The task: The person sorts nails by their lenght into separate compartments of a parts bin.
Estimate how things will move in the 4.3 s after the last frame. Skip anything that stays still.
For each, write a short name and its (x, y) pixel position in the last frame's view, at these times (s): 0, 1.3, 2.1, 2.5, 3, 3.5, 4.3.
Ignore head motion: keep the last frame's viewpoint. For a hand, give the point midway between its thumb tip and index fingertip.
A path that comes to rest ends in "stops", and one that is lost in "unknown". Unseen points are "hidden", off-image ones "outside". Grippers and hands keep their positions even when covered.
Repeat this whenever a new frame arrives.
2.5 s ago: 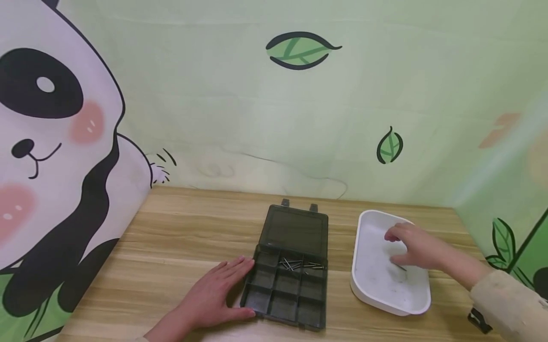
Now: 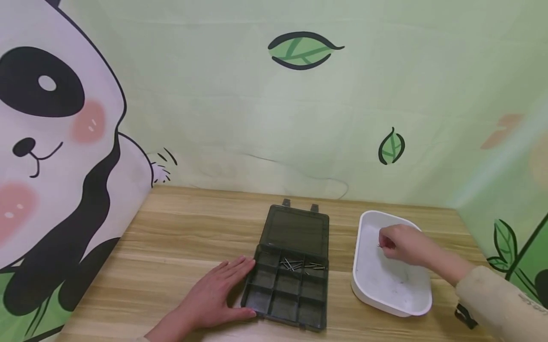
thin metal nail: (381, 247) (314, 261) hidden hidden hidden hidden hidden
right hand: (371, 243) (313, 253) (320, 250) (328, 244) (321, 235) (320, 224) unknown

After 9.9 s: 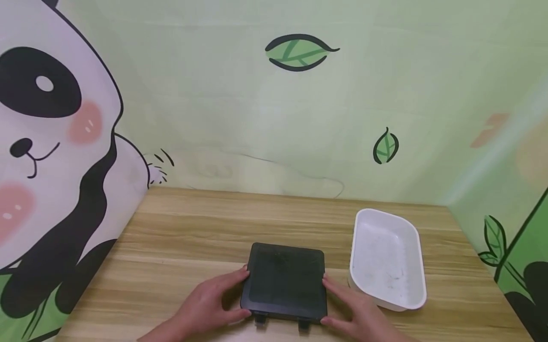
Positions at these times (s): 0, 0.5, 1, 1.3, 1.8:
left hand: (250, 281) (254, 280) (264, 288) (264, 290) unknown
right hand: (314, 289) (310, 287) (295, 295) (293, 296) unknown

